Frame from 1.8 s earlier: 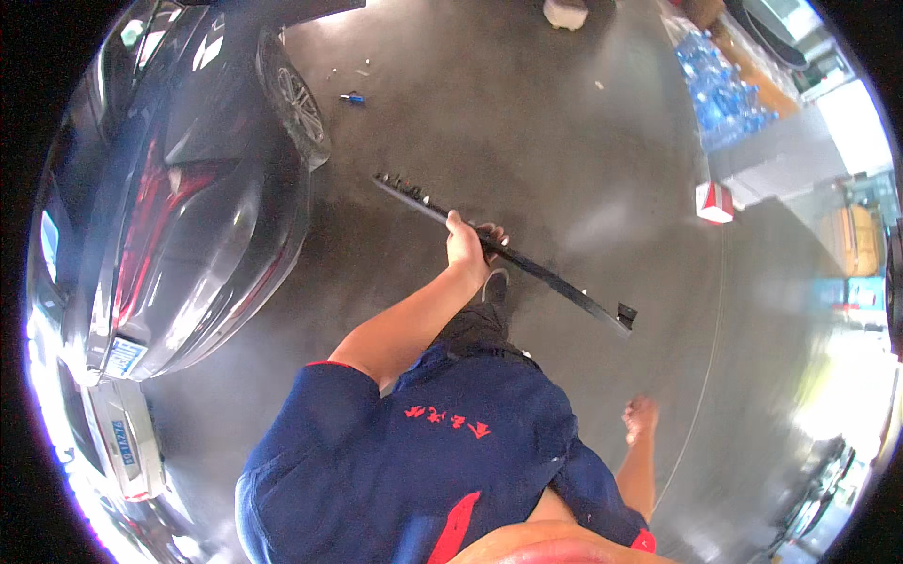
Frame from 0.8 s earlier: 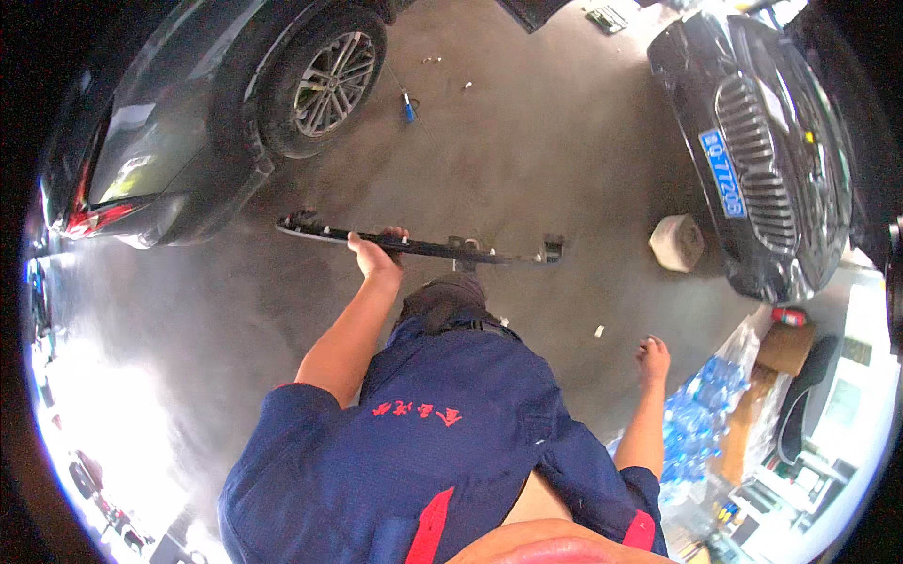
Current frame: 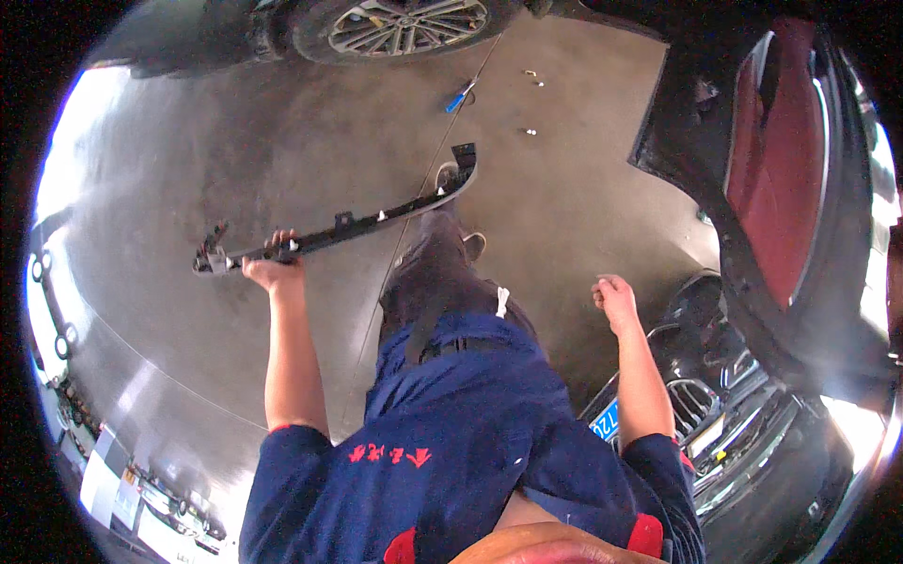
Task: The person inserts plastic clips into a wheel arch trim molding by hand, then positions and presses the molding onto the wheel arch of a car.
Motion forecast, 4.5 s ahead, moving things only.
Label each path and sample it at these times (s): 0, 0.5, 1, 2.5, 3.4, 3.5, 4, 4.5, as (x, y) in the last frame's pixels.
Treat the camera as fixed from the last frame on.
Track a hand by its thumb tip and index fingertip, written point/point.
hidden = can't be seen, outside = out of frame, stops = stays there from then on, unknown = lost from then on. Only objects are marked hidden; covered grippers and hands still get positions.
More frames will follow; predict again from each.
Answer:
black curved wheel arch trim molding: (327, 238) (338, 279) (357, 312) (436, 234) (432, 238) (430, 234) (431, 199) (448, 213)
small white plastic clip: (532, 131) (532, 131) (532, 131) hidden (525, 199) (524, 193) (518, 130) (541, 147)
left hand: (246, 254)/(267, 236) (255, 258)/(269, 252) (266, 265)/(279, 258) (323, 228)/(333, 225) (313, 229)/(332, 224) (312, 229)/(335, 219) (318, 210)/(332, 196) (341, 198)/(358, 185)
right hand: (600, 280)/(594, 278) (561, 196)/(560, 199) (535, 145)/(539, 136) (532, 200)/(532, 202) (526, 202)/(527, 201) (525, 196)/(526, 194) (538, 138)/(520, 131) (541, 167)/(545, 143)

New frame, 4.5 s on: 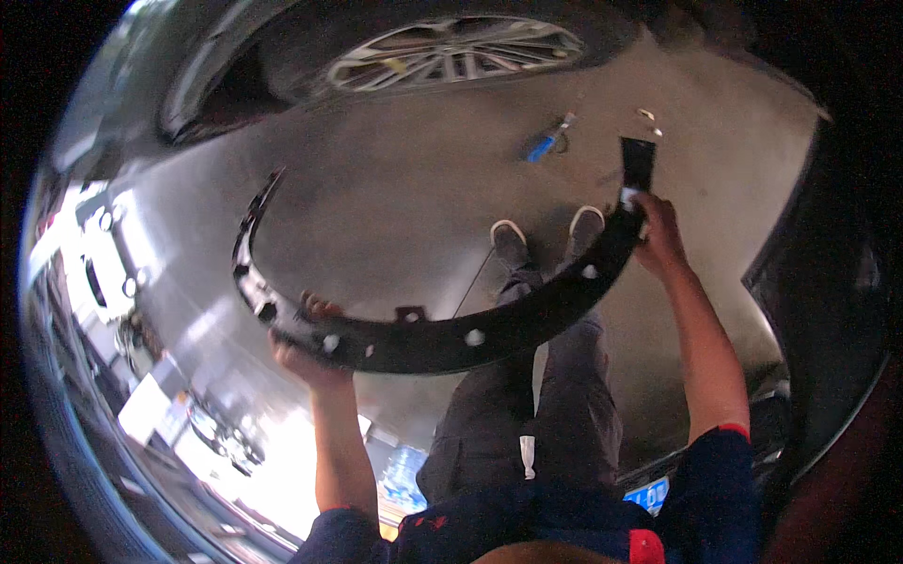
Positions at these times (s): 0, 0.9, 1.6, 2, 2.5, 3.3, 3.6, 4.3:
black curved wheel arch trim molding: (437, 347) (364, 317) (344, 338) (363, 335) (373, 316) (386, 256) (360, 268) (383, 256)
small white plastic clip: (628, 203) (654, 215) (602, 259) (610, 271) (561, 233) hidden hidden hidden
left hand: (274, 327)/(301, 299) (269, 300)/(306, 276) (265, 309)/(298, 285) (275, 305)/(309, 283) (313, 303)/(349, 277) (270, 183)/(291, 168) (265, 153)/(285, 135) (254, 139)/(259, 133)
right hand: (624, 236)/(636, 195) (661, 218)/(657, 210) (602, 267)/(606, 256) (651, 250)/(654, 246) (478, 364)/(454, 313) (521, 302)/(527, 258) (568, 350)/(569, 295) (719, 438)/(769, 413)

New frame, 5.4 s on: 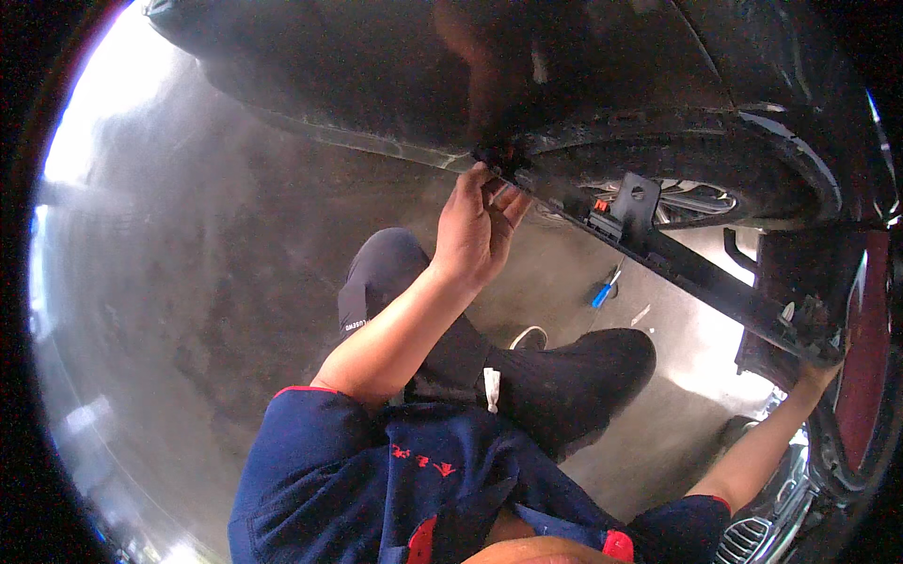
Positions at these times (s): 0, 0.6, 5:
black curved wheel arch trim molding: (748, 307) (755, 266) hidden
left hand: (480, 158)/(497, 165) (481, 153)/(501, 165) (494, 127)/(400, 85)
right hand: (835, 330)/(837, 313) (854, 310)/(842, 289) unknown

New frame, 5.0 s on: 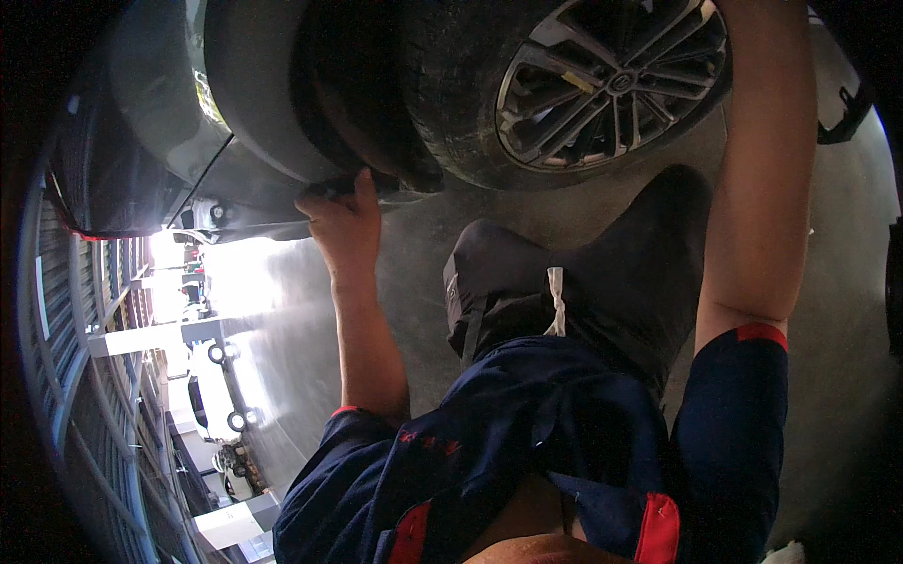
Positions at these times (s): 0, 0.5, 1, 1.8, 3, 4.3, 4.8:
black curved wheel arch trim molding: (254, 63) (201, 23) hidden outside outside (201, 21) (231, 7)
left hand: (365, 175)/(323, 194) (355, 170)/(311, 184) (349, 175)/(322, 183) (348, 172)/(327, 178) (353, 163)/(324, 181) (360, 149)/(320, 164) (365, 161)/(324, 166)

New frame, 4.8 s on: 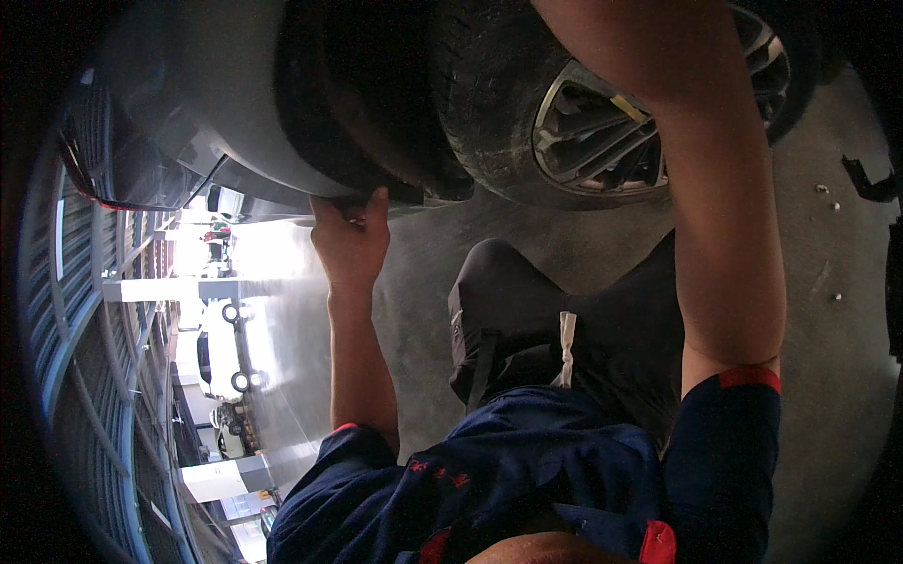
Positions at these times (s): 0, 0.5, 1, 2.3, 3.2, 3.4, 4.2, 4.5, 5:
black curved wheel arch trim molding: (233, 56) (230, 65) (236, 58) (255, 25) outside outside (426, 75) (410, 81) (411, 83)
left hand: (382, 192)/(343, 190) (380, 202)/(339, 194) (386, 193)/(348, 187) (388, 188)/(348, 193) (414, 197)/(385, 206) (418, 191)/(384, 198) (436, 189)/(398, 195) (430, 187)/(392, 193) (433, 185)/(392, 190)

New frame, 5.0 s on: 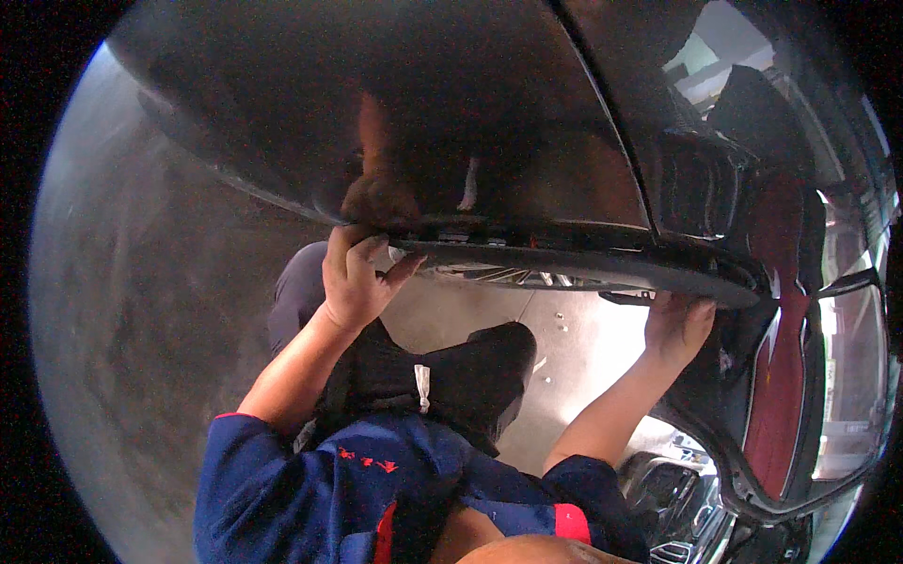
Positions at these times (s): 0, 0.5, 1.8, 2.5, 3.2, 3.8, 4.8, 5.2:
black curved wheel arch trim molding: (586, 265) (557, 251) (581, 253) (620, 247) (617, 265) (614, 257) (620, 252) (604, 249)
left hand: (415, 253)/(384, 234) (423, 249)/(391, 227) (422, 252)/(385, 228) (399, 243)/(368, 223) (400, 252)/(359, 235) (402, 249)/(362, 235) (411, 243)/(377, 234) (395, 251)/(371, 233)
right hand: (709, 308)/(708, 264) (693, 291)/(702, 262) (692, 294)/(704, 259) (686, 285)/(688, 257) (697, 303)/(683, 265) (698, 290)/(686, 249) (704, 275)/(687, 223) (699, 271)/(678, 230)

